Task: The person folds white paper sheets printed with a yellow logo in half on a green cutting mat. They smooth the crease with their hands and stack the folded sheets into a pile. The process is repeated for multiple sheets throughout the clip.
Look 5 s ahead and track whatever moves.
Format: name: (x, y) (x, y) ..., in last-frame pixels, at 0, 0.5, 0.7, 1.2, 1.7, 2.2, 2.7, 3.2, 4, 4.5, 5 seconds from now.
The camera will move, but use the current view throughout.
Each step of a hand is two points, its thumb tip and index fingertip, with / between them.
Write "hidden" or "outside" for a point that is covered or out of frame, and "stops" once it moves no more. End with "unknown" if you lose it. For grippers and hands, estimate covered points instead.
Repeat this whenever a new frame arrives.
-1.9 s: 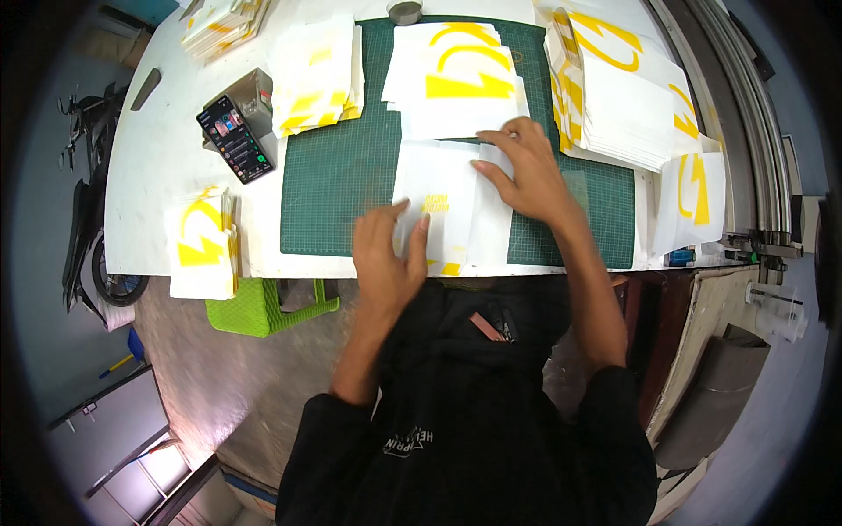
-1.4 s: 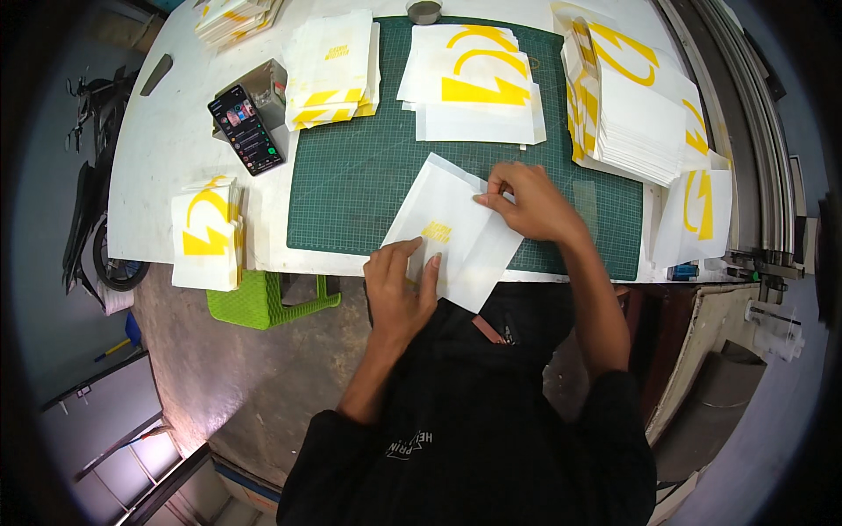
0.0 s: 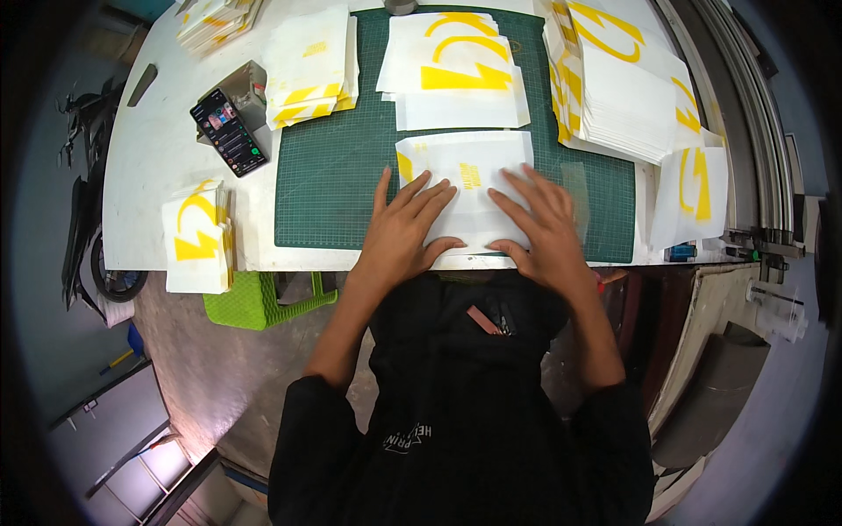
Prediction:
white paper sheet with yellow logo: (466, 192) (470, 212) stops
clear plastic creasing strip: (575, 192) (575, 192) (575, 192) (575, 192) (575, 192) (575, 192) (575, 192) (575, 192) (576, 195) (488, 207) (447, 210)
left hand: (456, 240)/(451, 189) (439, 256)/(450, 239) (435, 261)/(448, 243) (440, 271)/(445, 240) (456, 285)/(447, 239) (480, 298)/(480, 246) (482, 297)/(480, 247) (473, 291)/(472, 251) (437, 233)/(431, 182) (449, 251)/(423, 174) (434, 229)/(421, 173)
right hand: (501, 233)/(499, 197) (501, 256)/(495, 241) (502, 258)/(496, 240) (497, 269)/(499, 241) (509, 270)/(513, 239) (528, 253)/(541, 217) (469, 187)/(473, 167) (455, 245)/(476, 193) (559, 205)/(589, 192) (496, 209)/(507, 198) (452, 207)/(466, 205)

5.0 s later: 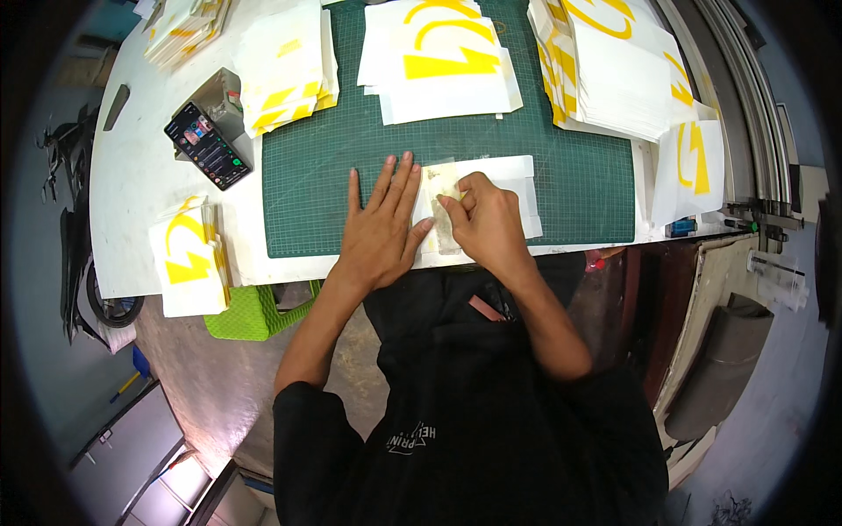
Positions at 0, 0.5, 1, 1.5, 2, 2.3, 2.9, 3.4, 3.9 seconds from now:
white paper sheet with yellow logo: (468, 203) (470, 203) (465, 202) (468, 203) (469, 203) (471, 199) (472, 224) (453, 232) (403, 181)
clear plastic creasing strip: (446, 206) (557, 195) (513, 232) (516, 236) (513, 290) (495, 201) (538, 152) (575, 180) (575, 180)
left hand: (432, 224)/(413, 166) (427, 217)/(413, 165) (424, 219)/(409, 167) (483, 184)/(482, 167) (501, 211)/(500, 182) (528, 276)/(530, 247) (487, 278)/(505, 243) (437, 226)/(442, 217) (388, 219)/(382, 206)
right hand: (449, 199)/(462, 196) (560, 186)/(571, 183) (520, 222)/(529, 213) (514, 245)/(519, 230) (522, 273)/(521, 267) (514, 192)/(510, 188) (546, 152)/(545, 137) (502, 236)/(494, 221) (468, 226)/(480, 188)

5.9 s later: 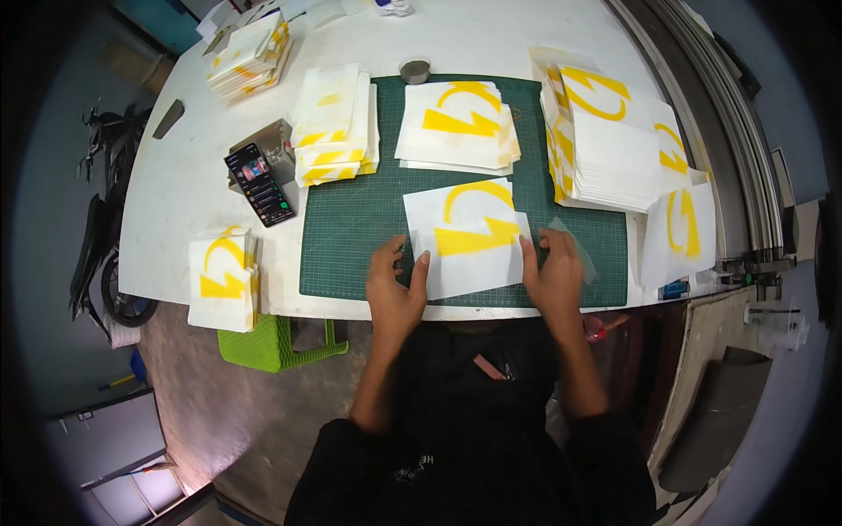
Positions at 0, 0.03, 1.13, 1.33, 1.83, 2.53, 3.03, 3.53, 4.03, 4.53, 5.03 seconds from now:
white paper sheet with yellow logo: (468, 239) (468, 240) (478, 250) (488, 280) (513, 298) (484, 266) (467, 251) (474, 266) (480, 267) (481, 277) (483, 279)
left hand: (424, 258)/(405, 239) (427, 259)/(408, 238) (411, 241)/(396, 221) (421, 250)/(422, 235) (452, 270)/(456, 258) (426, 250)/(426, 264) (424, 254)/(397, 219) (446, 292)/(444, 263) (442, 293)/(437, 268) (431, 298)/(424, 284) (464, 305)/(474, 292)
right hand: (517, 250)/(533, 241) (517, 245)/(533, 239) (505, 275)/(493, 251) (562, 293)/(520, 264) (533, 291)/(501, 277) (526, 300)/(513, 289) (511, 298)/(545, 238) (515, 285)/(516, 266) (524, 289)/(528, 273) (533, 296)/(536, 285) (523, 308)/(525, 299)

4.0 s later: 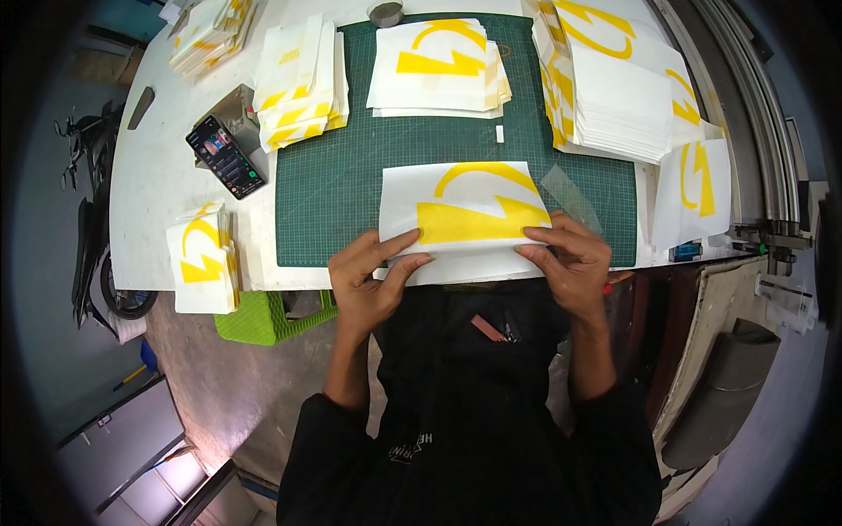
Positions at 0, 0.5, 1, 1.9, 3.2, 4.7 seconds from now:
white paper sheet with yellow logo: (467, 225) (467, 237) (469, 240) (456, 236) (444, 210) (446, 213)
left hand: (423, 257)/(414, 229) (411, 265)/(400, 250) (448, 273)/(458, 258) (397, 228)/(401, 227) (385, 217)/(379, 223) (401, 271)/(383, 194)
right hand: (519, 250)/(523, 231) (529, 258)/(532, 247) (518, 274)/(520, 263) (486, 286)/(498, 192) (506, 205)/(508, 202) (514, 263)/(510, 192)

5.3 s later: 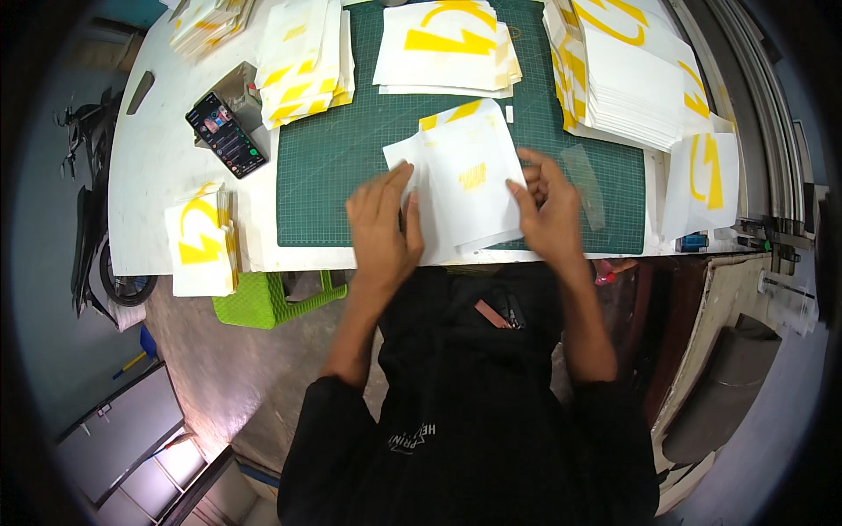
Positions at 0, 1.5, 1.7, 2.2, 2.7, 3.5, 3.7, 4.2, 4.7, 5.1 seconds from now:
clear plastic creasing strip: (584, 187) (584, 187) (584, 187) (584, 187) (584, 187) (584, 187) (582, 185) (510, 196) (482, 186) (446, 222)
left hand: (424, 203)/(413, 170) (434, 257)/(438, 217) (432, 260)/(437, 217) (475, 284)/(474, 224) (477, 280)/(476, 223) (442, 216)/(434, 163) (439, 213)/(427, 156) (426, 227)/(419, 144) unknown
right hand: (507, 185)/(519, 155) (476, 258)/(480, 227) (477, 260)/(481, 229) (507, 257)/(512, 222) (465, 160)/(467, 142) (498, 205)/(508, 164) (554, 188)/(582, 167) (513, 194)/(522, 183) (483, 173)/(499, 174) (452, 210)/(467, 204)

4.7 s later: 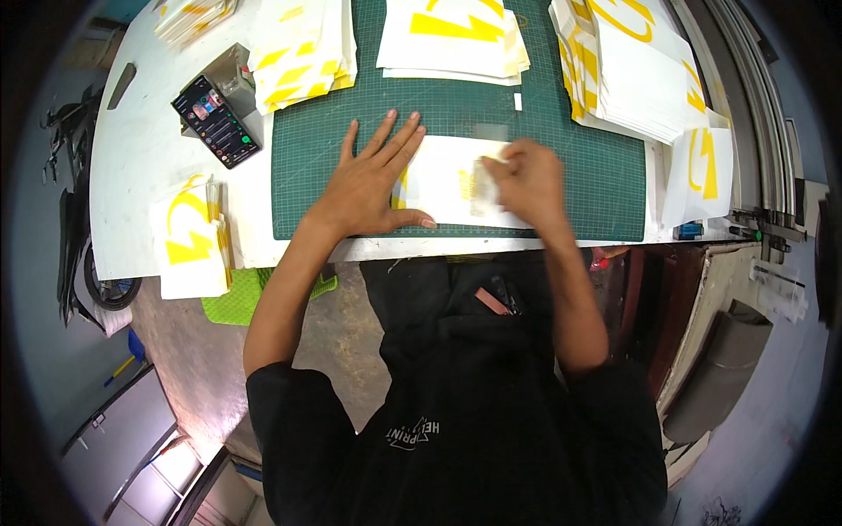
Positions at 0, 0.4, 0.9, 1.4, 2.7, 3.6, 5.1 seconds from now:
white paper sheet with yellow logo: (468, 182) (468, 182) (470, 181) (462, 170) (297, 53) (286, 39) (286, 39)
white paper sheet with yellow logo: (449, 32) (449, 32) (449, 32) (449, 32) (449, 32) (454, 39) (425, 194)
clear plastic creasing strip: (489, 174) (454, 210) (599, 199) (604, 188) stops
right hand: (487, 161)/(504, 162) (458, 199)/(473, 192) (601, 194)/(610, 193) (553, 215)/(568, 203) (483, 192)/(486, 171) (482, 80)/(483, 79) (495, 186)/(511, 158)

